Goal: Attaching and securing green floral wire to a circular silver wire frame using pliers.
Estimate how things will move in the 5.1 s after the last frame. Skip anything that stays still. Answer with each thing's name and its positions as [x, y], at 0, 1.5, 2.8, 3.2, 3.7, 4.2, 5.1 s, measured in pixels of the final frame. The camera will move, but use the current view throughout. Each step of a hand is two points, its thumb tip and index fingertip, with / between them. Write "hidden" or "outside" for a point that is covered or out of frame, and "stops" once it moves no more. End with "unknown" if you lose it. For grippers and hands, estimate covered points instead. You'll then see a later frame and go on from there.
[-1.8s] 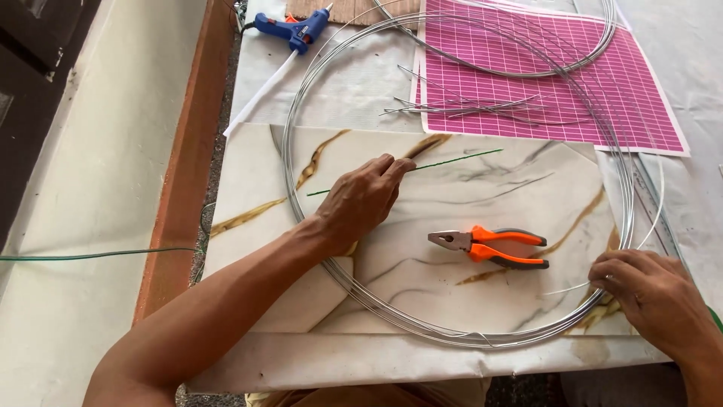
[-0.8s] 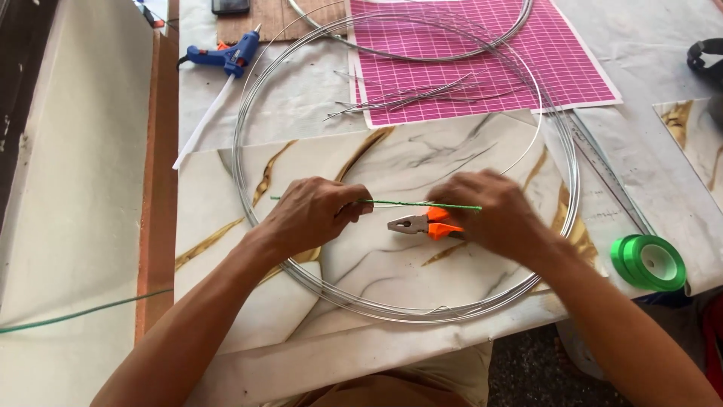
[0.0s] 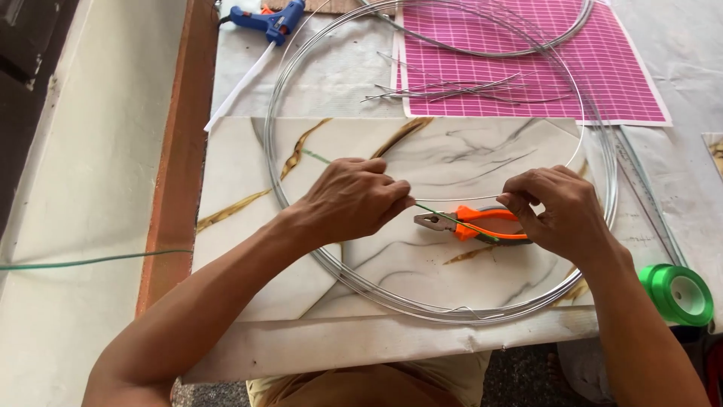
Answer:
green floral wire: [404, 199] [379, 174] [362, 175] [366, 176] [382, 177] [398, 159] [398, 163]
left hand: [414, 200]/[383, 206] [400, 176]/[376, 186] [393, 171]/[355, 190] [394, 173]/[356, 192] [398, 173]/[379, 183] [400, 160]/[387, 161] [400, 160]/[366, 173]
right hand: [502, 195]/[509, 200] [467, 161]/[502, 170] [506, 145]/[516, 143] [521, 138]/[522, 139] [461, 165]/[460, 168] [454, 156]/[447, 157] [469, 156]/[460, 156]

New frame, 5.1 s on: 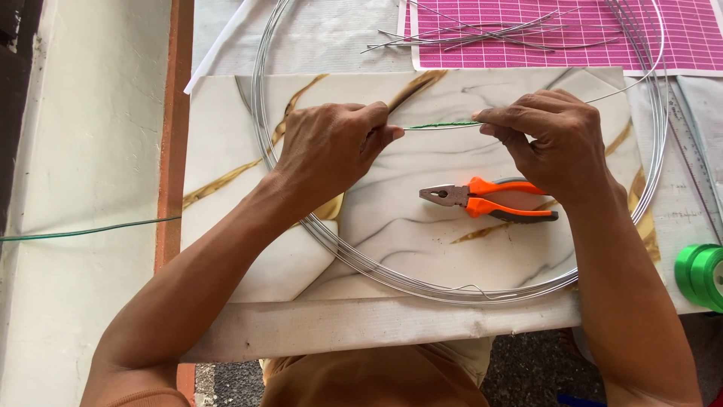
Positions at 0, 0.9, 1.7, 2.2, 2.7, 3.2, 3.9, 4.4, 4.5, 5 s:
green floral wire: [401, 128] [415, 137] [409, 127] [403, 119] [398, 123] [394, 127] [399, 107] stops
large coil of silver wire: [454, 128] [451, 135] [454, 128] [453, 122] [457, 124] [453, 129] [452, 111] [457, 116] stops
left hand: [402, 124]/[363, 139] [414, 137]/[384, 149] [391, 130]/[385, 129] [392, 110]/[363, 118] [354, 123]/[359, 126] [350, 131]/[352, 138] [346, 103]/[347, 107] [343, 115]/[370, 92] [342, 117]/[371, 96] [356, 126]/[364, 92]
right hand: [487, 117]/[476, 118] [468, 122]/[457, 128] [469, 122]/[467, 125] [477, 115]/[476, 117] [477, 115]/[476, 118] [471, 119]/[471, 125] [492, 107]/[491, 101] [494, 106]/[493, 107] stops

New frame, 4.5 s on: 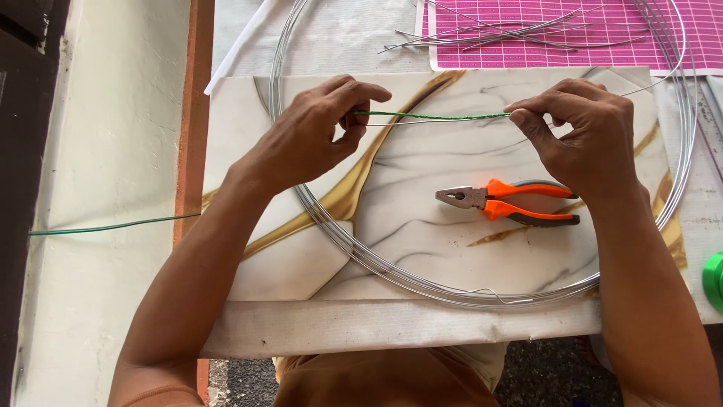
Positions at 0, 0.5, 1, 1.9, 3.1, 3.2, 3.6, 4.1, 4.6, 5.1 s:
green floral wire: [416, 115] [419, 110] [429, 111] [436, 114] [438, 117] [438, 118] [439, 119] [440, 120] [442, 128] [465, 123]
left hand: [360, 119]/[389, 98] [373, 128]/[382, 93] [381, 124]/[391, 95] [376, 114]/[373, 114] [377, 114]/[374, 117] [378, 114]/[373, 119] [378, 116]/[374, 120] [377, 115]/[374, 121] [407, 138]/[389, 126] [459, 127]/[427, 119]

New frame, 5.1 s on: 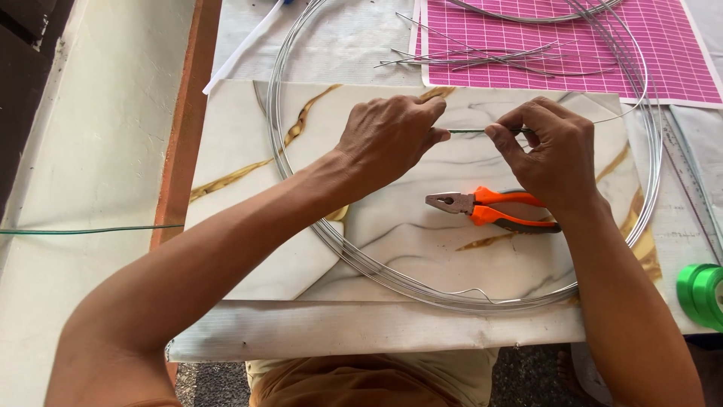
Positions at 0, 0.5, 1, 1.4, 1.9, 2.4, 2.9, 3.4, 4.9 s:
green floral wire: [454, 131] [452, 132] [436, 125] [411, 117] [405, 129] [393, 125] [397, 128] stops
orange-handled pliers: [488, 207] [488, 207] [488, 207] [488, 207] [488, 207] [488, 207] [488, 207] [515, 219] [559, 191]
left hand: [448, 135]/[418, 126] [460, 140]/[445, 128] [461, 127]/[465, 122] [432, 112]/[442, 94] [450, 128]/[432, 130] [465, 120]/[474, 131] [458, 127]/[474, 134] [467, 127]/[469, 136] [452, 126]/[477, 133]
right hand: [489, 122]/[500, 133] [489, 126]/[493, 132] [495, 130]/[494, 129] [511, 125]/[504, 113] [524, 127]/[499, 128] [497, 133]/[493, 129] [506, 263]/[502, 174] [512, 245]/[546, 241] [576, 240]/[541, 219]

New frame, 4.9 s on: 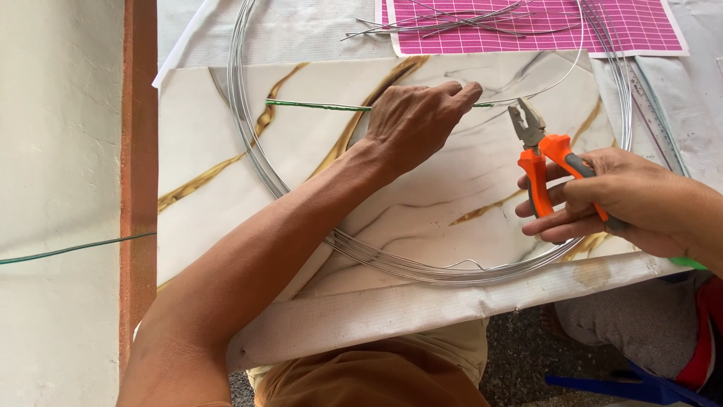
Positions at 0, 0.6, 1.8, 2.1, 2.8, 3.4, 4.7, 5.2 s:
green floral wire: [376, 109] [383, 110] [382, 114] [383, 112] [382, 116] stops
orange-handled pliers: [544, 155] [535, 143] [522, 139] [524, 138] [522, 140] [526, 144] [528, 140] [530, 140]
left hand: [430, 97]/[456, 103] [442, 94]/[459, 105] [445, 102]/[476, 99] [446, 100]/[473, 101] [441, 104]/[464, 108] [451, 108]/[463, 114] [445, 107]/[466, 110] [435, 107]/[461, 110]
right hand: [566, 202]/[528, 184] [547, 183]/[521, 185] [533, 178]/[513, 179] [542, 173]/[514, 177] [520, 161]/[518, 179] [519, 159]/[511, 178] [534, 175]/[512, 173] [535, 174]/[520, 174]

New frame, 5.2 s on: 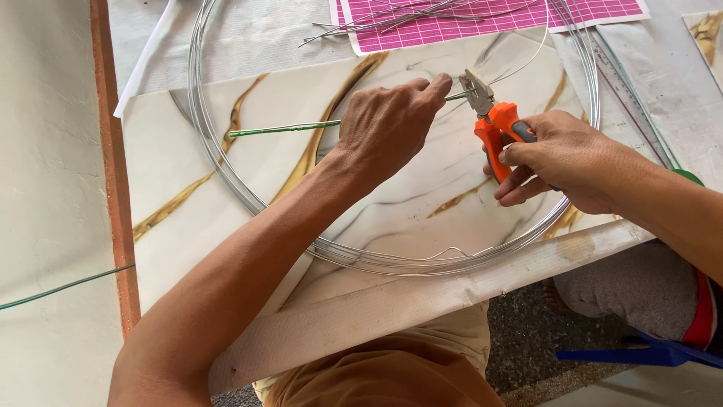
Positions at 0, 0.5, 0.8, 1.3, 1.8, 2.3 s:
left hand: [399, 102]/[424, 102] [408, 104]/[429, 102] [410, 104]/[430, 104] [409, 106]/[430, 103] [415, 101]/[437, 98] [415, 106]/[444, 101]
right hand: [504, 156]/[491, 158] [499, 153]/[492, 163] [494, 150]/[481, 154] [490, 147]/[487, 157] [489, 150]/[494, 157] [482, 155]/[502, 165]

